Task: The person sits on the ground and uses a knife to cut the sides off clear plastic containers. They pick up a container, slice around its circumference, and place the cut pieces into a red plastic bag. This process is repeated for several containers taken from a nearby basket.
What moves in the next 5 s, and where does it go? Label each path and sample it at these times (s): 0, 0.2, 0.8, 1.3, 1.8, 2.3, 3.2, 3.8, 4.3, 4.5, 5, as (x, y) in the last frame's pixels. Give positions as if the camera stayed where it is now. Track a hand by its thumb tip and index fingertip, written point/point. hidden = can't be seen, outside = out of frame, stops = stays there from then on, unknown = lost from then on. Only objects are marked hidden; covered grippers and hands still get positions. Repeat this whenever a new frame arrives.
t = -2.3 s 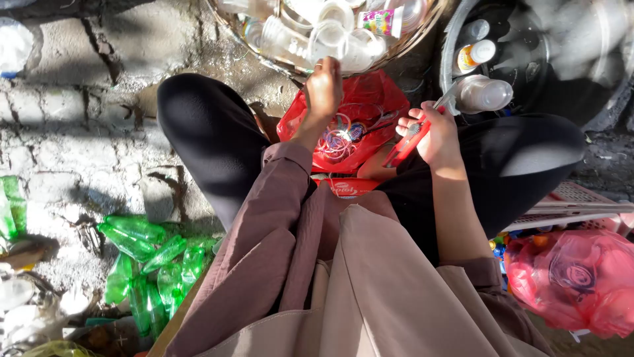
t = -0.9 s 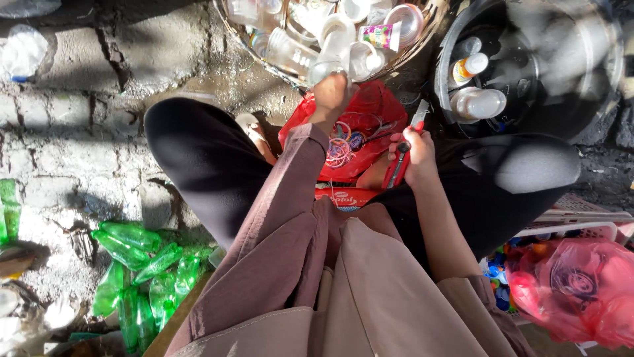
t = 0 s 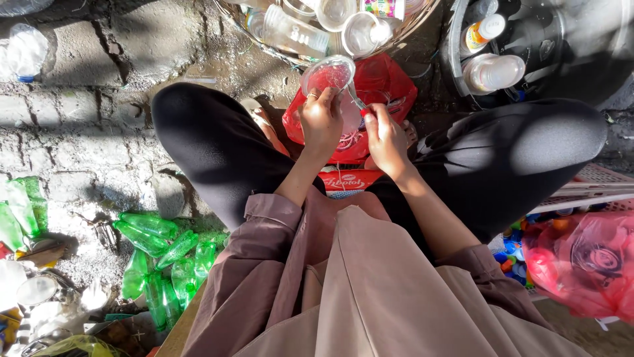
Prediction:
red utility knife: (366, 112) (364, 112) (370, 111) (377, 98) (359, 109) (365, 107) (367, 106) (374, 100) (364, 104) (362, 103) (356, 115)
clear plastic cup: (332, 89) (332, 90) (330, 97) (339, 106) (330, 94) (340, 113) (336, 113) (346, 113) (333, 101) (329, 109) (327, 107)
left hand: (339, 94)/(340, 96) (344, 96)/(341, 103) (348, 112)/(338, 115) (354, 117)/(349, 118) (343, 108)/(344, 105) (346, 119)/(351, 118) (349, 121)/(349, 120) (351, 126)/(353, 126) (338, 127)/(342, 124) (339, 119)/(339, 117) (336, 114)/(340, 114)
right hand: (368, 117)/(366, 112) (365, 117)/(368, 111) (374, 113)/(373, 121) (369, 97)/(366, 111) (362, 109)/(362, 113) (362, 101)/(372, 109) (363, 106)/(370, 107) (375, 92)/(374, 111) (350, 106)/(352, 119) (361, 98)/(359, 113) (355, 112)/(360, 117)

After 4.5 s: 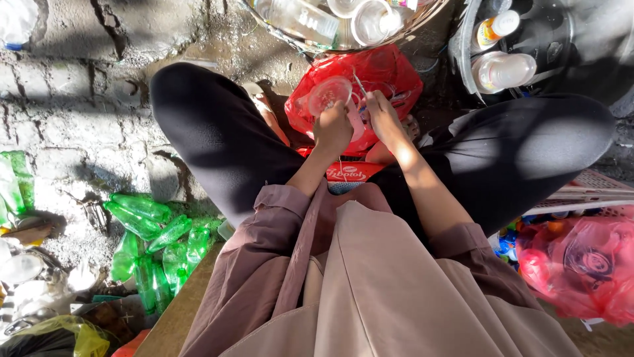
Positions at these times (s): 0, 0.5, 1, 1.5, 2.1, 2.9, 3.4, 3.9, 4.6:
red utility knife: (369, 98) (363, 111) (373, 99) (365, 109) (365, 105) (368, 103) (372, 97) (371, 95) (360, 104)
left hand: (344, 113)/(344, 111) (342, 107)/(346, 108) (350, 125)/(355, 123) (345, 108)/(346, 107) (342, 108)/(341, 98) (343, 104)/(344, 104) (350, 110)/(353, 111) (347, 113)/(349, 109) (341, 107)/(344, 101)
right hand: (368, 93)/(365, 108) (362, 107)/(366, 113) (365, 95)/(368, 112) (367, 107)/(370, 114) (367, 100)/(366, 112) (367, 96)/(370, 108) (371, 87)/(374, 102) (357, 95)/(359, 104) (357, 104)/(365, 105)

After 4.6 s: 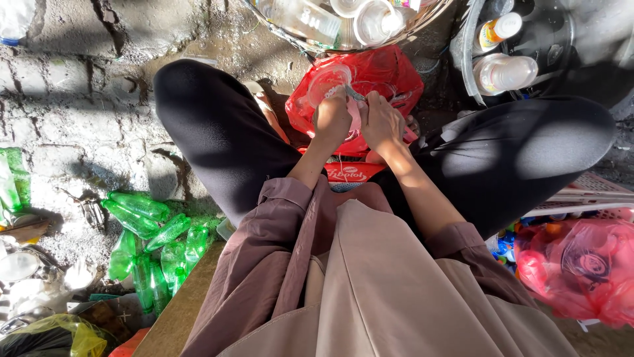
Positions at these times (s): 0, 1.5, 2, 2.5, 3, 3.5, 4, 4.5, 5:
red utility knife: (364, 102) (369, 96) (364, 104) (363, 104) (369, 105) (377, 85) (369, 89) (367, 100) (364, 102)
right hand: (360, 103)/(368, 104) (371, 91)/(369, 105) (362, 103)/(368, 108) (358, 101)/(366, 108) (367, 104)/(374, 113) (378, 80)/(381, 92) (369, 86)/(366, 105) (367, 94)/(371, 104) (365, 98)/(368, 107)

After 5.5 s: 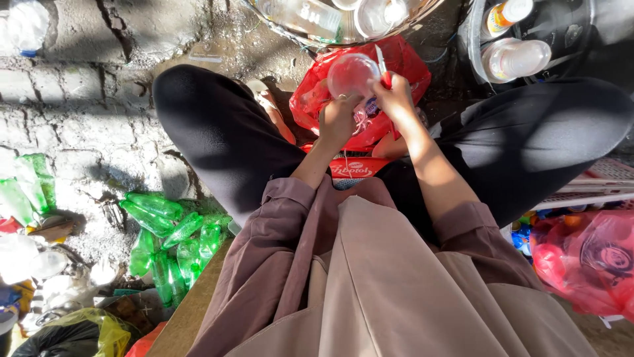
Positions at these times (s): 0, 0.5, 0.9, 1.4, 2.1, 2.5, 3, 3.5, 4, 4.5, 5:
red utility knife: (386, 78) (368, 92) (368, 93) (374, 88) (378, 75) (382, 82) (364, 99) (377, 75) (375, 82) (399, 103) (534, 45)
clear plastic cup: (353, 78) (330, 80) (333, 81) (342, 81) (354, 95) (350, 81) (331, 83) (349, 93) (346, 91) (360, 81) (495, 33)
left hand: (349, 111)/(361, 102) (341, 105)/(347, 99) (343, 101)/(350, 98) (347, 101)/(355, 99) (350, 116)/(358, 119) (355, 114)/(353, 104) (341, 102)/(345, 98) (348, 112)/(356, 106) (346, 108)/(355, 104) (325, 73)/(331, 83) (319, 70)/(313, 74)
right hand: (372, 81)/(375, 88) (368, 89)/(366, 96) (369, 88)/(371, 96) (375, 85)/(376, 95) (378, 70)/(382, 82) (374, 84)/(375, 91) (364, 94)/(367, 104) (377, 71)/(377, 86) (375, 75)/(376, 89) (377, 87)/(387, 73) (494, 47)/(529, 28)

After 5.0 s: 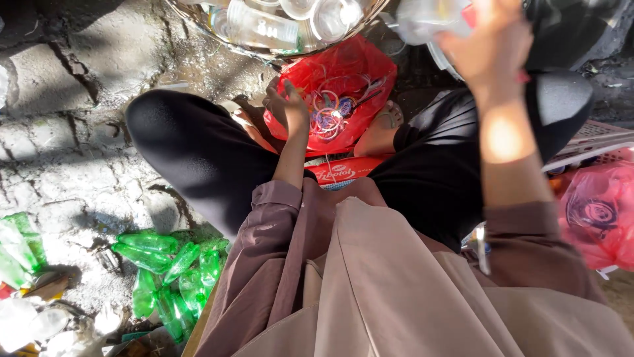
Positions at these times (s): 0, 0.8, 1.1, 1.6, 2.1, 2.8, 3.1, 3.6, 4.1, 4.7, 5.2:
red utility knife: (477, 25) (520, 43) (402, 6) (397, 40) (392, 80) (373, 63) (394, 54) (373, 71) (340, 108) (337, 111) (336, 106)
clear plastic cup: (432, 18) (465, 40) (474, 45) stops
clear plastic cup: hidden hidden hidden hidden hidden (269, 33) (262, 48) (229, 43) (311, 101) stops
clear plastic cup with white lettering: (263, 27) (263, 27) (263, 27) (263, 27) (288, 48) (314, 34) (335, 37) (275, 38) stops
left hand: (285, 80)/(280, 84) (293, 86)/(286, 84) (293, 84)/(284, 81) (281, 71)/(274, 68) (261, 61)/(257, 45) (274, 55)/(275, 53) (251, 70)/(244, 56) (233, 70)/(236, 61) (308, 102)/(308, 101) (311, 104)/(315, 107) (312, 106)/(319, 108)
right hand: (443, 33)/(470, 10) (502, 39)/(494, 7) (412, 18)/(404, 7) (362, 9)/outside (370, 75)/(374, 72) (344, 59)/(361, 15) (363, 48)/(378, 10) (357, 39)/(362, 44) (338, 111)/(338, 100) (336, 114)/(338, 112) (332, 114)/(338, 108)

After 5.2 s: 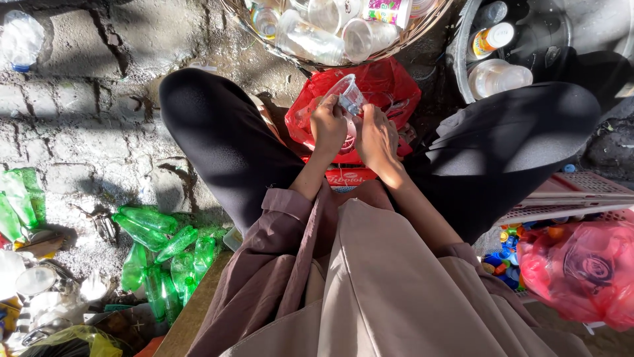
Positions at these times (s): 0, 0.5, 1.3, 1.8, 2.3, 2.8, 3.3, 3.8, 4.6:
red utility knife: (360, 111) (361, 98) (359, 106) (370, 98) (369, 106) (364, 105) (380, 90) (365, 109) (368, 90)
clear plastic cup: (338, 103) (347, 121) (335, 103) (338, 94) (343, 105) (343, 107) (348, 96) (337, 92) (347, 103)
left hand: (337, 106)/(344, 110) (343, 114)/(349, 120) (344, 101)/(344, 112) (348, 98)/(345, 111) (351, 102)/(347, 116) (352, 104)/(347, 121) (358, 120)/(361, 115) (347, 109)/(349, 100) (349, 122)/(357, 113)
right hand: (355, 117)/(361, 114) (358, 97)/(364, 101) (359, 106)/(362, 111) (374, 94)/(367, 107) (369, 105)/(370, 112) (363, 105)/(366, 110) (368, 93)/(370, 103) (365, 109)/(364, 114) (369, 87)/(367, 100)

